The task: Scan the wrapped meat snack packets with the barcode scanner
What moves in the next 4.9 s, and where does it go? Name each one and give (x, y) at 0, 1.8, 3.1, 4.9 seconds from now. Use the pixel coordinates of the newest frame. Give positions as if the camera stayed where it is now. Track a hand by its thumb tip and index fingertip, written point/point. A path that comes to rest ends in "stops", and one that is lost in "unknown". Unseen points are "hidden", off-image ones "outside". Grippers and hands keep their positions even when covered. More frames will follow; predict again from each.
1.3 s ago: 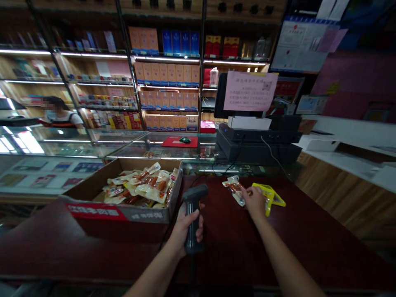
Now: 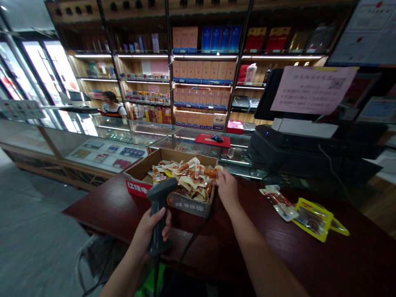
black handheld barcode scanner: (159, 213) (203, 223) (261, 210) (266, 211)
wrapped meat snack packet: (211, 173) (234, 186) (302, 202) (296, 198)
left hand: (168, 208)/(167, 218) (212, 230)/(212, 225) (276, 211)/(265, 205) unknown
right hand: (216, 172)/(212, 169) (218, 184)/(222, 192) (314, 205)/(316, 208) (264, 208)/(256, 201)

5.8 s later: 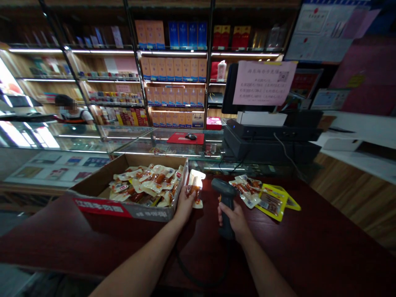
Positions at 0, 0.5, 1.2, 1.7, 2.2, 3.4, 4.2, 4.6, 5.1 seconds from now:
black handheld barcode scanner: (226, 205) (236, 203) (293, 219) (267, 214) (211, 195) (210, 196) (260, 203) (268, 210) (231, 198)
wrapped meat snack packet: (195, 188) (202, 189) (249, 187) (240, 183) (240, 183) (240, 183) hidden hidden hidden
wrapped meat snack packet: hidden hidden hidden hidden hidden (172, 174) (221, 181) (230, 186) (226, 186)
left hand: (198, 191)/(193, 188) (206, 195)/(201, 187) (252, 202)/(243, 182) (238, 194)/(236, 181) (164, 176)/(157, 173) (173, 183)/(166, 179) (222, 183)/(218, 176) (229, 188)/(229, 179) (182, 171)/(179, 168)
right hand: (218, 202)/(220, 201) (229, 197)/(230, 196) (282, 209)/(281, 218) (258, 206)/(259, 208) (204, 189)/(206, 187) (204, 196)/(204, 192) (251, 196)/(254, 201) (258, 201)/(261, 207) (223, 193)/(225, 192)

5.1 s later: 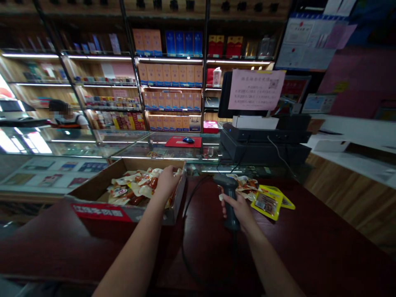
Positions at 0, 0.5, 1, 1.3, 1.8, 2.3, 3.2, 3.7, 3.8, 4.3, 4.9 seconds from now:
black handheld barcode scanner: (229, 199) (210, 198) (207, 202) (207, 201) (205, 203) (217, 194) (216, 196) (222, 195) (231, 195) (271, 201) (238, 200)
wrapped meat snack packet: hidden hidden (166, 171) (160, 172) (163, 175) (170, 184) (176, 188) (187, 183) (199, 181) (227, 180) hidden
left hand: (181, 174)/(178, 170) (175, 184)/(173, 186) (164, 166)/(162, 169) (164, 171)/(161, 172) (171, 173)/(172, 170) (180, 179)/(177, 179) (188, 184)/(181, 190) (194, 180)/(190, 186) (203, 180)/(202, 183) (227, 178)/(228, 180) (199, 181)/(197, 178)
right hand: (221, 193)/(223, 193) (203, 196)/(203, 192) (203, 203)/(201, 197) (203, 203)/(200, 197) (203, 207)/(201, 204) (214, 197)/(209, 189) (211, 197)/(209, 193) (216, 191)/(217, 189) (225, 190)/(226, 191) (262, 195)/(263, 196) (231, 195)/(233, 197)

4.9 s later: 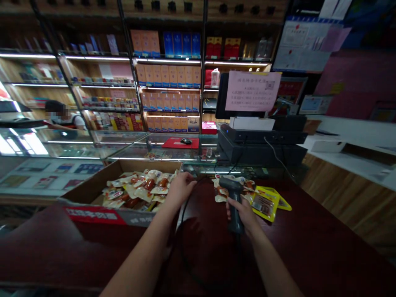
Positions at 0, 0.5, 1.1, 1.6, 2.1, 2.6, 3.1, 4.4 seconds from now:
black handheld barcode scanner: (234, 202) (212, 201) (213, 201) (215, 203) (215, 199) (219, 195) (216, 196) (216, 199)
cardboard box with red label: (124, 195) (121, 200) (110, 205) (102, 212) (98, 216) (97, 217) (86, 234) (98, 214)
left hand: (195, 183)/(193, 180) (164, 216)/(161, 218) (177, 211)/(175, 211) (166, 222)/(166, 227) (163, 230)/(161, 235) (175, 207)/(173, 211) (181, 189)/(179, 192) (151, 181)/(151, 181)
right hand: (226, 197)/(229, 199) (205, 197)/(207, 195) (205, 198)/(207, 195) (207, 200)/(209, 197) (207, 195)/(209, 194) (212, 191)/(213, 190) (208, 190)/(210, 189) (209, 196)/(211, 195)

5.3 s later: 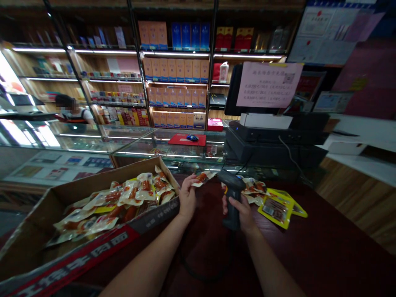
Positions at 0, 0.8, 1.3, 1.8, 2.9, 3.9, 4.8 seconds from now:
black handheld barcode scanner: (233, 198) (229, 199) (232, 196) (231, 197) (293, 213) (220, 207) (223, 205)
wrapped meat snack packet: (202, 178) (208, 191) (200, 178) (203, 180) hidden hidden hidden
left hand: (193, 183)/(199, 181) (209, 199)/(202, 192) (204, 186)/(199, 182) (208, 189)/(202, 185) unknown
right hand: (229, 197)/(225, 191) (224, 196)/(222, 191) (227, 193)/(227, 193) (225, 193)/(225, 191) (283, 203)/(282, 204) (212, 201)/(213, 199) (220, 203)/(216, 196)

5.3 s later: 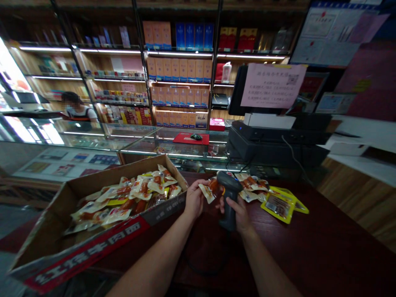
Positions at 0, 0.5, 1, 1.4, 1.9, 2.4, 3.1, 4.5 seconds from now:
black handheld barcode scanner: (230, 199) (224, 202) (226, 201) (229, 199) (229, 200) (231, 198) (242, 208) (286, 210)
wrapped meat snack packet: (212, 189) (211, 194) (205, 188) (208, 187) (211, 191) (211, 193) (208, 185) (235, 180)
left hand: (207, 187)/(206, 183) (208, 188)/(216, 193) (205, 187)/(203, 184) (204, 185)/(203, 184) (210, 191)/(207, 186) (204, 187)/(203, 189) (202, 188)/(198, 186) (242, 183)/(239, 184)
right hand: (226, 197)/(223, 192) (219, 201)/(218, 201) (222, 199)/(220, 197) (225, 197)/(223, 193) (225, 197)/(223, 193) (226, 194)/(226, 194) (234, 203)/(234, 202) (276, 202)/(277, 206)

